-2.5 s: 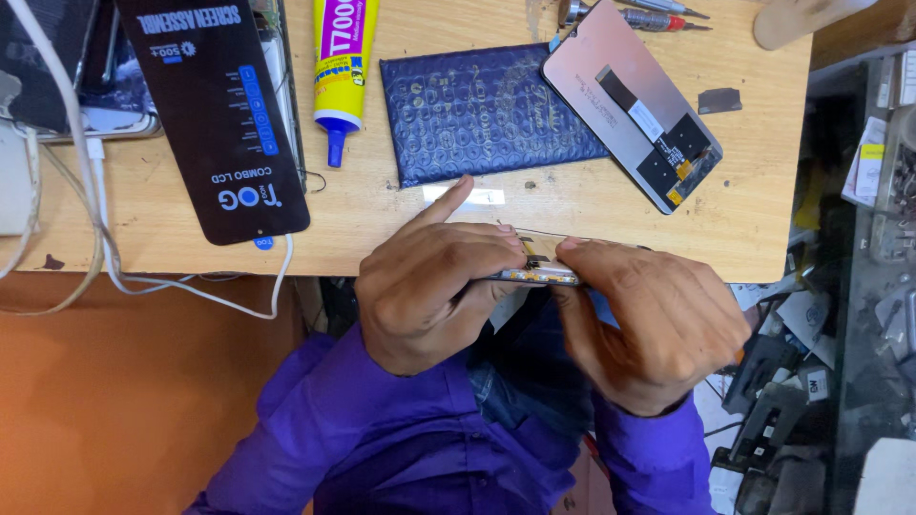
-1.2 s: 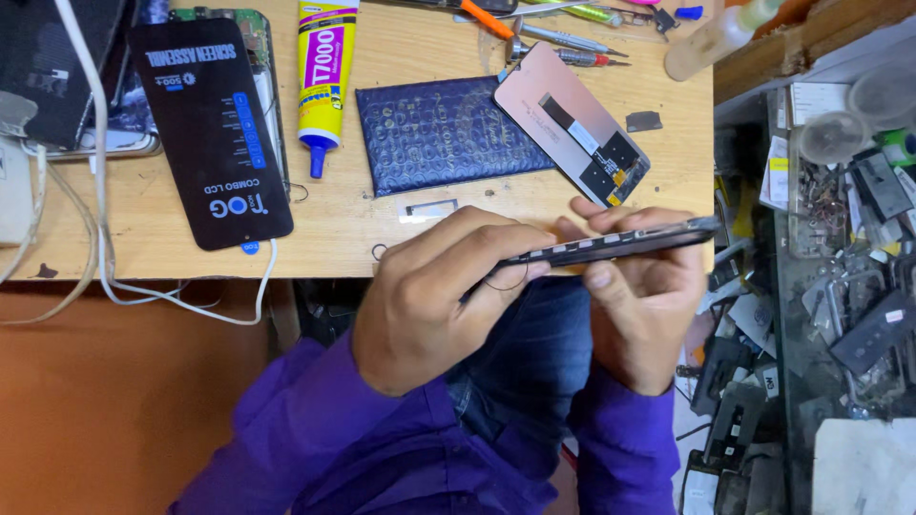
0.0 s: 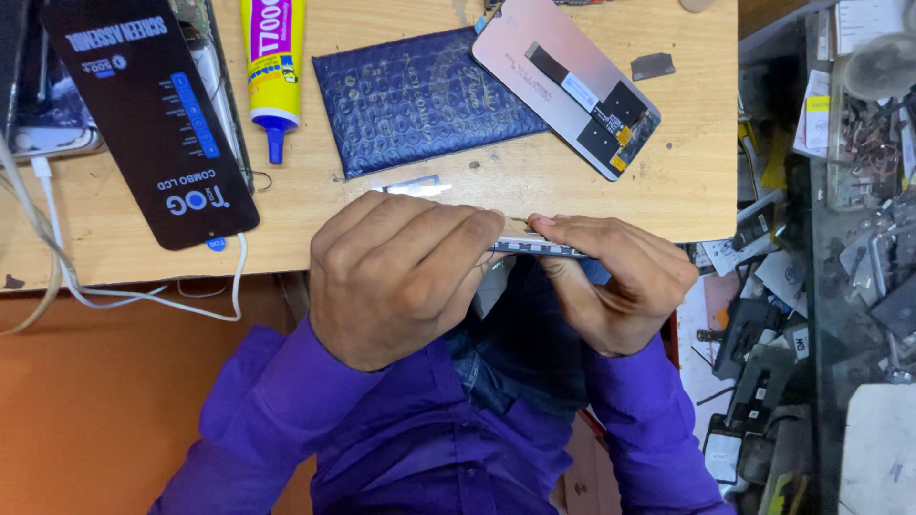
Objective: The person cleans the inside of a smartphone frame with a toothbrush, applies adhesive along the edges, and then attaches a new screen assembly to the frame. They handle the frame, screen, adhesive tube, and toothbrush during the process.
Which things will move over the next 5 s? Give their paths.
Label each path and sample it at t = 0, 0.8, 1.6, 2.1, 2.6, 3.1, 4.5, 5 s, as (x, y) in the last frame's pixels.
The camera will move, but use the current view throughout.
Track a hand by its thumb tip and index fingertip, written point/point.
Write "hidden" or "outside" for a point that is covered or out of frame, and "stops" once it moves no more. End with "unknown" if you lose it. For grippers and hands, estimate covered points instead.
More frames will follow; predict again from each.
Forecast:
black phone frame with grey inner plate: (530, 248) (529, 248) (548, 241) (555, 250) (619, 296) (698, 314) (585, 270) (544, 249)
left hand: (487, 240)/(489, 217) (494, 252)/(486, 225) (507, 248)/(498, 231) (512, 280)/(517, 224) (578, 318)/(625, 231) (627, 302)/(681, 224) (603, 307)/(571, 225) (512, 262)/(521, 223)
right hand: (540, 237)/(549, 219) (541, 242)/(548, 224) (577, 293)/(617, 205) (534, 337)/(559, 247) (586, 466)/(684, 370) outside/(778, 392) (645, 324)/(691, 281) (581, 252)/(585, 233)

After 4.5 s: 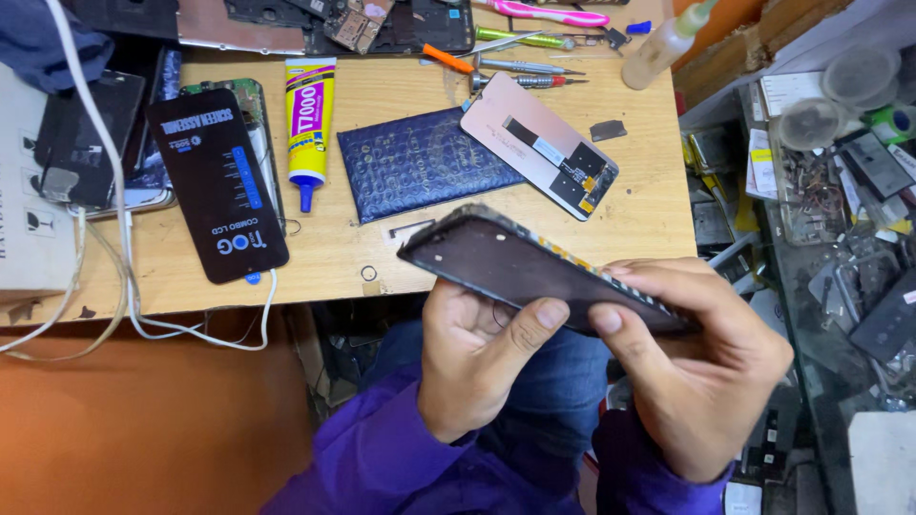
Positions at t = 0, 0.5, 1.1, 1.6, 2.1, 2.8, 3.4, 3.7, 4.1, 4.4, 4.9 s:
black phone frame with grey inner plate: (547, 273) (519, 265) (496, 265) (494, 265) (493, 265) (492, 263) (491, 259) (496, 254) (526, 294) (439, 349) (374, 292)
left hand: (560, 299)/(534, 240) (494, 275)/(497, 241) (467, 264)/(478, 237) (466, 258)/(474, 235) (464, 259)/(474, 235) (465, 258)/(473, 235) (462, 253)/(472, 232) (470, 251)/(479, 226) (480, 348)/(417, 222) (325, 303)/(472, 268) (263, 238)/(391, 200)
right hand: (598, 314)/(630, 278) (554, 270)/(552, 251) (517, 257)/(511, 242) (527, 256)/(513, 242) (529, 254)/(512, 242) (528, 249)/(510, 237) (528, 249)/(511, 236) (517, 246)/(516, 235) (560, 309)/(567, 293) (491, 364)/(482, 333) (551, 144)/(571, 99)

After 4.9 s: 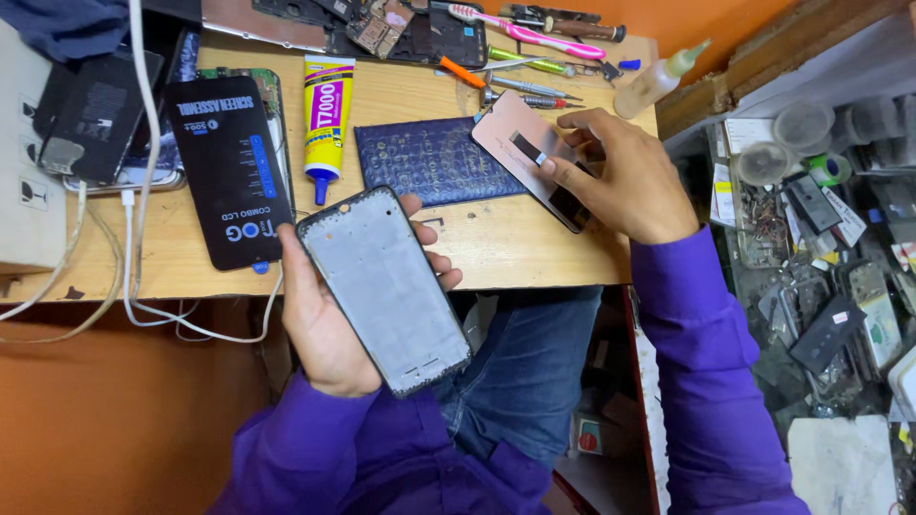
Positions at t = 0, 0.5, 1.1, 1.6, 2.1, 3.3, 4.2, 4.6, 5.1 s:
black phone frame with grey inner plate: (384, 290) (390, 246) (409, 238) (464, 233) (495, 271) (603, 277) (540, 315) (570, 344) (474, 252)
replacement screen with shiny back and flex cable: (541, 160) (644, 228) (652, 406) (673, 294) (689, 314) (714, 263) (751, 251) (735, 265) (721, 321)
left hand: (275, 230)/(406, 201) (278, 185)/(406, 157) (303, 190)/(429, 161) (375, 236)/(486, 160) (416, 268)/(528, 201) (558, 297)/(632, 244) (493, 270)/(601, 279) (533, 323)/(616, 305) (377, 240)/(490, 192)
right hand: (553, 159)/(573, 119) (660, 235)/(635, 219) (708, 431)/(649, 366) (617, 393)/(701, 290) (640, 366)/(730, 284) (697, 356)/(688, 254) (709, 343)/(726, 248) (673, 311)/(689, 266) (621, 337)/(706, 300)

